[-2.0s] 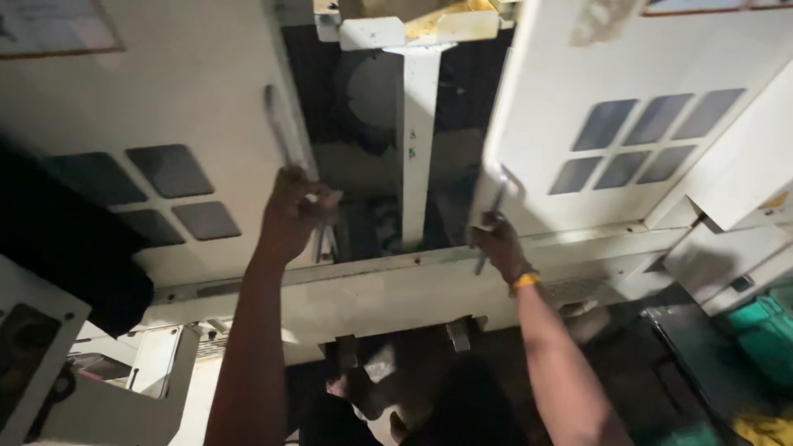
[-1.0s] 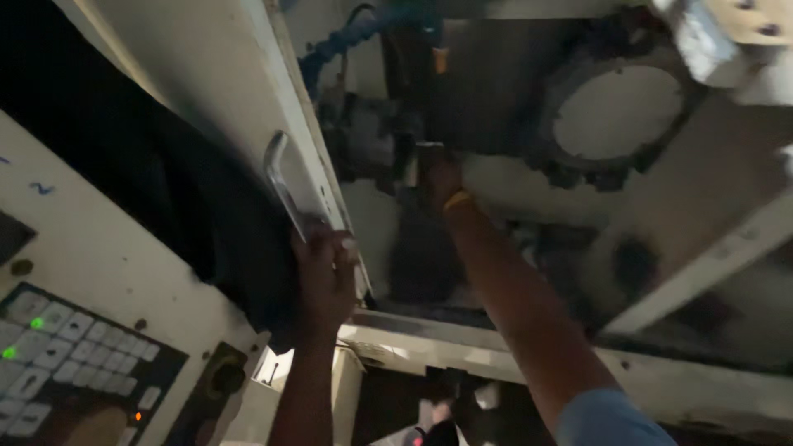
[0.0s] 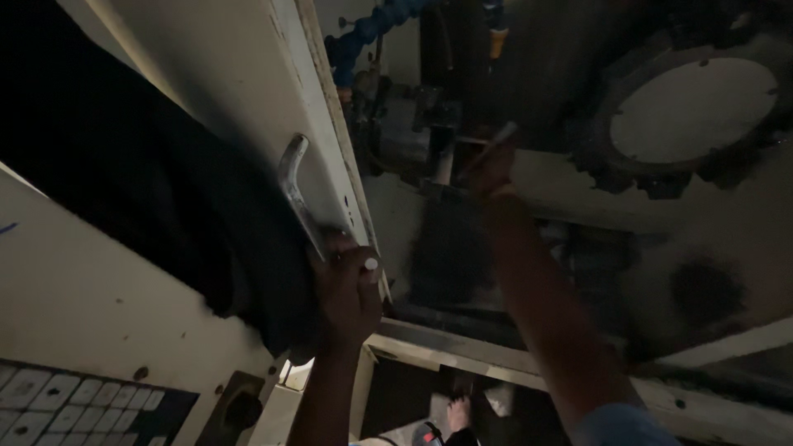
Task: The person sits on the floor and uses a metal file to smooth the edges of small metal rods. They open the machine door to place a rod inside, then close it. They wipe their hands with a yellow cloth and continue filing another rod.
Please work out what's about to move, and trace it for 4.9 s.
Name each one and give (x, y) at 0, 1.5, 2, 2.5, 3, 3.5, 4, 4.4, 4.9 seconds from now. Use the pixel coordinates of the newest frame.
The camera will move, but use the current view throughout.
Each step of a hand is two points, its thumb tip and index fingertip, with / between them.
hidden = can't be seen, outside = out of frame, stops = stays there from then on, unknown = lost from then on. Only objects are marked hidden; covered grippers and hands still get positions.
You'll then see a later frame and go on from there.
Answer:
left cream sliding machine door: (229, 111) hidden hidden (665, 382) outside outside outside outside outside
small steel rod: (492, 146) outside outside outside outside hidden hidden hidden hidden
small steel rod: (370, 265) hidden hidden (638, 376) outside hidden hidden hidden hidden
right hand: (468, 127)/(470, 127) outside outside outside/(769, 420) outside outside outside outside outside

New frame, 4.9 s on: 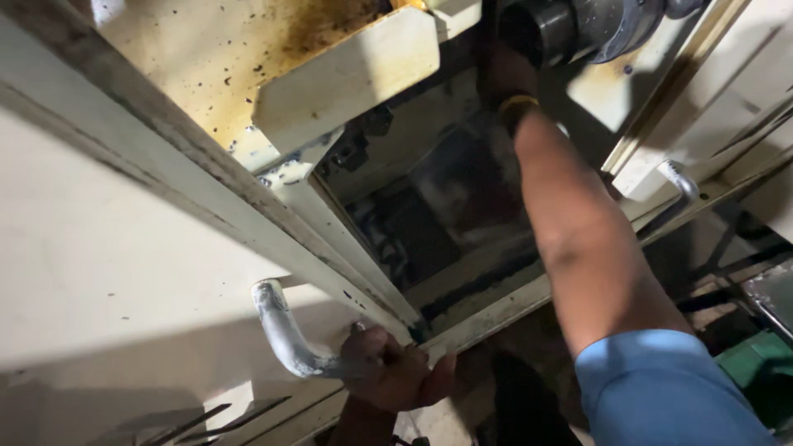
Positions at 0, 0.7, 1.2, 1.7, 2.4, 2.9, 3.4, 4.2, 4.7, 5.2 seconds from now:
left cream sliding machine door: (124, 291) (148, 289) (104, 284) (51, 279) outside outside outside (1, 406) (29, 380) (31, 384)
right cream sliding machine door: (725, 105) (725, 105) (725, 105) (725, 105) outside hidden hidden (435, 160) (510, 136) (510, 136)
left hand: (445, 363)/(413, 357) (439, 361)/(408, 360) (436, 350)/(405, 353) (433, 345)/(404, 352) (425, 292)/(412, 313) outside outside (443, 289)/(339, 224) (428, 281)/(367, 237) (420, 268)/(360, 230)
right hand: (485, 64)/(479, 54) (399, 91)/(409, 79) (395, 73)/(403, 66) (413, 46)/(420, 45) (592, 167)/(650, 149) (547, 214)/(550, 206) (476, 224)/(476, 221) (403, 318)/(407, 266) (442, 289)/(442, 264) (556, 335)/(557, 327)

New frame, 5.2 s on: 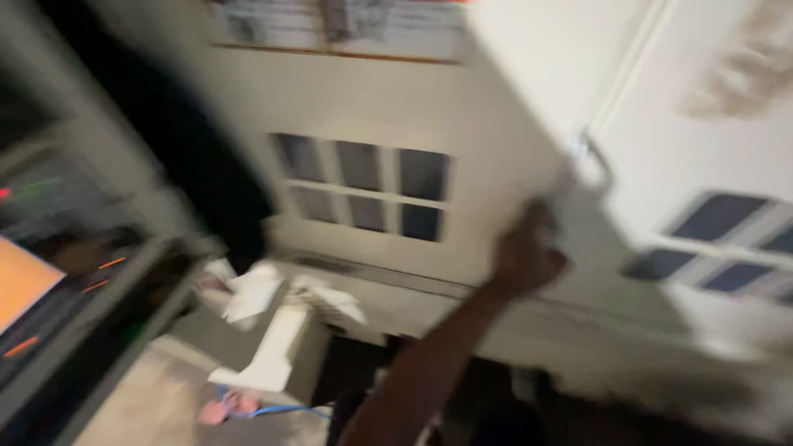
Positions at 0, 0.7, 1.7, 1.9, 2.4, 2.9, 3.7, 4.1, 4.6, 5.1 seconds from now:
left hand: (558, 252)/(544, 202) (505, 246)/(483, 219) outside outside outside outside outside outside outside outside
right hand: (593, 419)/(597, 417) outside outside outside outside outside outside outside outside outside

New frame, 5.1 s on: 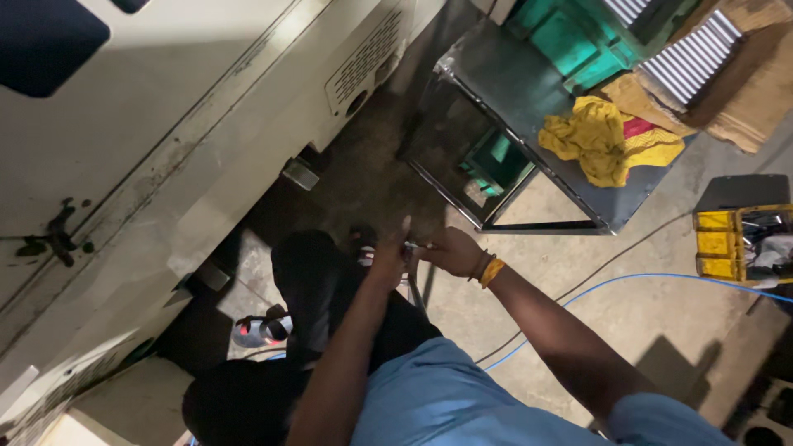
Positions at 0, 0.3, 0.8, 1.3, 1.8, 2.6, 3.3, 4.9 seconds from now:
small steel rod: (418, 248) (419, 247) (419, 255) (442, 206) (475, 140) (446, 222) (411, 243) hidden
small black metal gauge: (405, 251) (404, 249) (415, 246) (390, 239) (392, 241) (388, 238) (397, 249) (382, 247)
left hand: (412, 228)/(414, 236) (403, 221)/(413, 231) (414, 231)/(417, 239) (385, 216)/(397, 225) (386, 212)/(395, 227) (383, 213)/(391, 227) (393, 218)/(402, 228) (364, 229)/(374, 245)
right hand: (416, 256)/(415, 246) (413, 257)/(413, 248) (408, 261)/(422, 277) (431, 221)/(441, 216) (465, 160)/(470, 154) (441, 204)/(429, 208) (417, 248)/(417, 244) unknown

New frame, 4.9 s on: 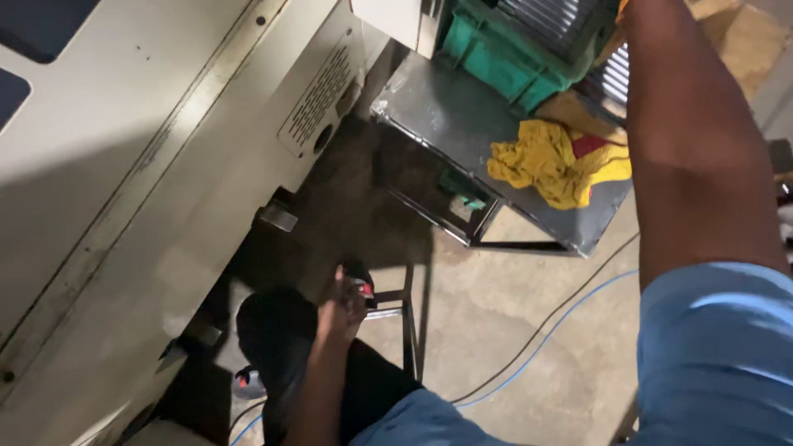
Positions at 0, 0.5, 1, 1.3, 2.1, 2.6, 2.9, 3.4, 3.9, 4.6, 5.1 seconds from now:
yellow cloth: (554, 164) (554, 164) (554, 164) (554, 164) (554, 164) (512, 155) (331, 280) (232, 359) (170, 431) (205, 379) (215, 390)
small black metal gauge: (352, 292) (351, 291) (358, 283) (392, 262) (461, 102) stops
left hand: (336, 273)/(348, 288) (339, 273)/(353, 289) (347, 269)/(357, 281) (380, 241)/(393, 247) (398, 277)/(405, 282) (400, 265)/(414, 269) (314, 276)/(339, 252) (237, 340)/(247, 303) (169, 409)/(169, 372) (224, 361)/(224, 333) (208, 372)/(206, 339)

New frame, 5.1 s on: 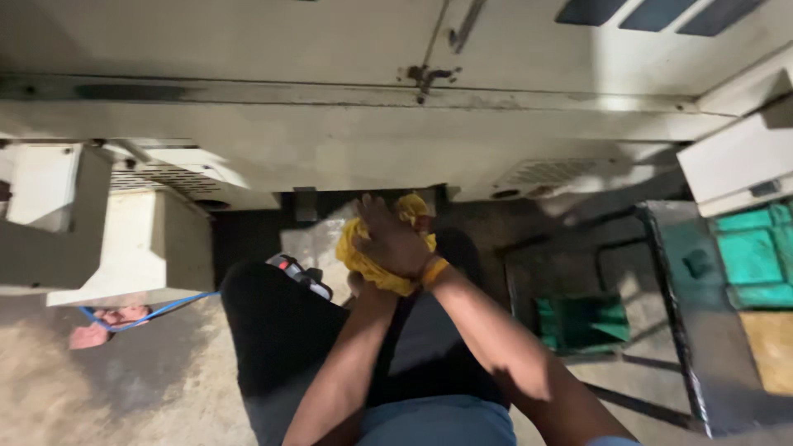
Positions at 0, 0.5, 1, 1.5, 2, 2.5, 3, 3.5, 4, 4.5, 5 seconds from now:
yellow cloth: (378, 245) (345, 233) (363, 227) (353, 222) (359, 215) (407, 230) (352, 225) (362, 215) (324, 226) (361, 227) (349, 225)
left hand: (384, 232)/(389, 216) (344, 213)/(343, 198) (363, 211)/(364, 197) (367, 211)/(366, 198) (378, 207)/(374, 194) (393, 216)/(393, 206) (352, 215)/(360, 206) (362, 207)/(377, 201) (339, 215)/(353, 213) (361, 225)/(382, 214) (353, 232)/(368, 219)
right hand: (360, 241)/(361, 205) (339, 277)/(347, 254) (356, 275)/(354, 221) (358, 254)/(347, 231) (382, 258)/(381, 218) (389, 273)/(378, 246) (372, 269)/(365, 240) (363, 274)/(359, 213) (349, 270)/(348, 260) (363, 202)/(367, 198) (333, 285)/(337, 225)

